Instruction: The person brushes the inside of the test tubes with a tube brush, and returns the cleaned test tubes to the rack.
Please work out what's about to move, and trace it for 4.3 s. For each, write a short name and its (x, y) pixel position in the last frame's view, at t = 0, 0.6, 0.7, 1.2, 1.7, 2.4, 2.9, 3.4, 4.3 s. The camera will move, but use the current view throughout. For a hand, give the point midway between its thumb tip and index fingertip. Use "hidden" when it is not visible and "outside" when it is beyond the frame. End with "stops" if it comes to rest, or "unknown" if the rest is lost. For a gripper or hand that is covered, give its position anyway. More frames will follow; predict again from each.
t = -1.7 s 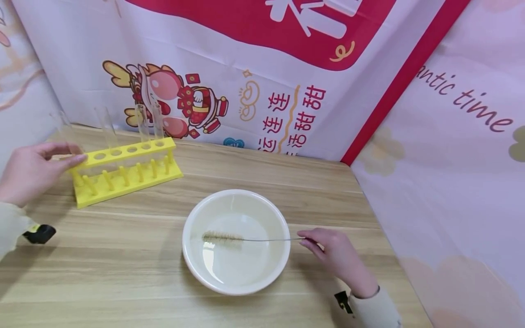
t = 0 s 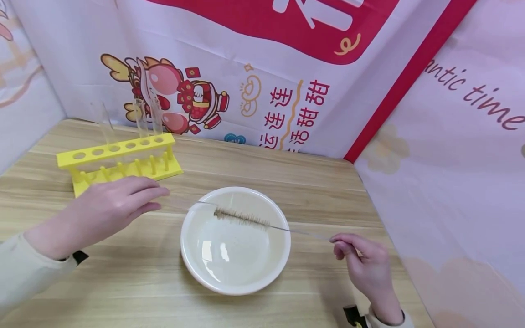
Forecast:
clear glass test tube: (156, 196) (168, 211) (169, 212) (171, 214) (181, 212) (202, 218) (216, 224) stops
wire-handled tube brush: (275, 228) (274, 239) (274, 238) (269, 235) (256, 232) (239, 231) (223, 226) (221, 227) (227, 227)
left hand: (160, 204) (169, 211) (171, 210) (175, 212) (178, 211) (200, 215) (215, 218) (214, 222) (216, 227)
right hand: (329, 241) (328, 244) (328, 245) (320, 249) (309, 248) (293, 247) (278, 246) (279, 240) (293, 234)

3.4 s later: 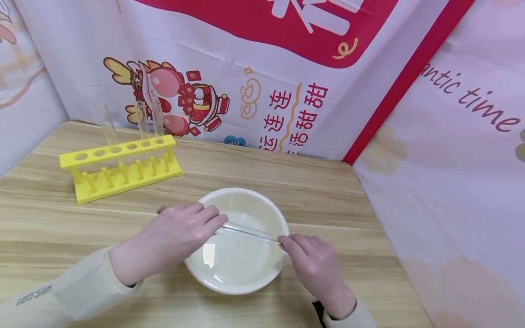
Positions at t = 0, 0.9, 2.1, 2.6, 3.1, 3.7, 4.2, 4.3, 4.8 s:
clear glass test tube: (215, 224) (216, 223) (213, 215) (210, 214) (208, 215) (203, 214) stops
wire-handled tube brush: (221, 227) (227, 227) (238, 223) (241, 224) (247, 226) (253, 228) (258, 229) (259, 229) (262, 231)
left hand: (215, 221) (217, 226) (209, 217) (206, 217) (203, 216) (198, 213) (196, 212) (197, 211) (199, 209)
right hand: (278, 239) (291, 233) (299, 237) (301, 242) (309, 246) (312, 247) (314, 249) stops

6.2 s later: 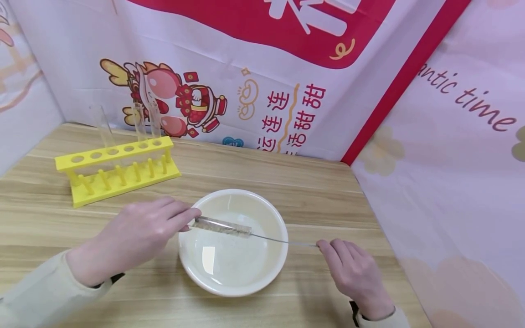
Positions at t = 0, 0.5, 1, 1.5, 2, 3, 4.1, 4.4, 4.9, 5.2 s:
clear glass test tube: (191, 220) (194, 218) (205, 215) (211, 213) (213, 216) (211, 219) (206, 217) (203, 216) stops
wire-handled tube brush: (258, 236) (257, 235) (243, 228) (235, 223) (219, 223) (221, 225) (228, 222) (232, 224) (239, 226) (243, 227)
left hand: (189, 216) (193, 215) (201, 209) (208, 208) (209, 211) (208, 219) (201, 220) (200, 216) (198, 214) (195, 213)
right hand: (321, 243) (316, 240) (299, 230) (292, 230) (279, 232) (281, 228) (286, 228) (289, 231) (299, 239) (306, 245)

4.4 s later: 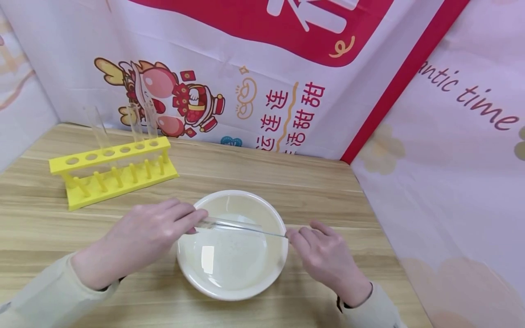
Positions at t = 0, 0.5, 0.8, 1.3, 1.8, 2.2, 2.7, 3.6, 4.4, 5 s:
clear glass test tube: (201, 220) (198, 220) (198, 220) (195, 221) (194, 221) (192, 221) (192, 222) (193, 222) (213, 235) (212, 229)
wire-handled tube brush: (231, 227) (238, 228) (242, 230) (250, 233) (257, 236) (262, 238) (262, 238) (257, 237) (220, 239) (218, 233)
left hand: (198, 219) (195, 218) (192, 218) (191, 218) (190, 219) (189, 219) (188, 219) (190, 218) (211, 231) (207, 230)
right hand: (289, 234) (299, 242) (306, 248) (310, 253) (315, 260) (321, 263) (320, 262) (321, 261) (281, 264) (278, 241)

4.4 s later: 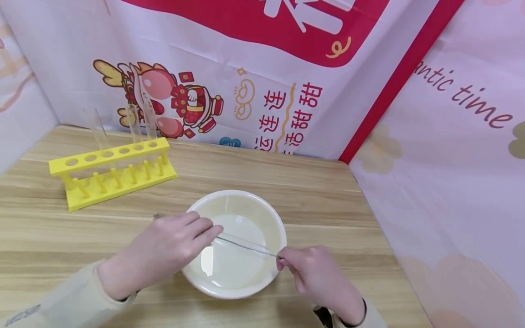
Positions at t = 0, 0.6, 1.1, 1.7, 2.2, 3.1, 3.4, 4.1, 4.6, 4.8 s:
clear glass test tube: (212, 233) (211, 228) (210, 229) (201, 224) (193, 223) (186, 221) (185, 220) (182, 217) (175, 215) (169, 214)
wire-handled tube brush: (219, 238) (217, 232) (220, 233) (229, 232) (234, 232) (248, 234) (249, 234) (252, 232) (259, 229) (265, 230)
left hand: (210, 230) (206, 229) (206, 233) (196, 226) (188, 222) (185, 219) (185, 219) (182, 220) (178, 216) (171, 217)
right hand: (279, 263) (277, 240) (281, 232) (286, 233) (299, 241) (313, 249) (314, 249) (314, 244) (317, 242) (320, 243)

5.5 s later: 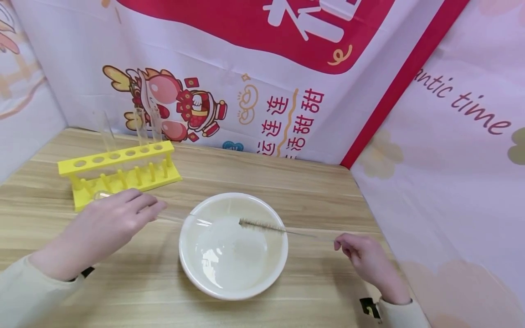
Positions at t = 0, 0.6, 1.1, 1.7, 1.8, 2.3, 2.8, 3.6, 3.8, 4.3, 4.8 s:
clear glass test tube: (153, 210) (156, 208) (112, 172) (38, 117) (34, 115) (44, 116) (56, 131) (65, 146) (67, 148) (72, 155) (71, 154)
wire-handled tube brush: (290, 232) (280, 237) (278, 238) (268, 245) (268, 246) (266, 249) stops
left hand: (159, 207) (159, 206) (142, 176) (51, 122) (50, 122) (57, 125) (69, 134) (78, 147) (81, 151) (85, 157) (81, 155)
right hand: (339, 247) (330, 250) (328, 251) (319, 253) (318, 254) (316, 257) (314, 257) stops

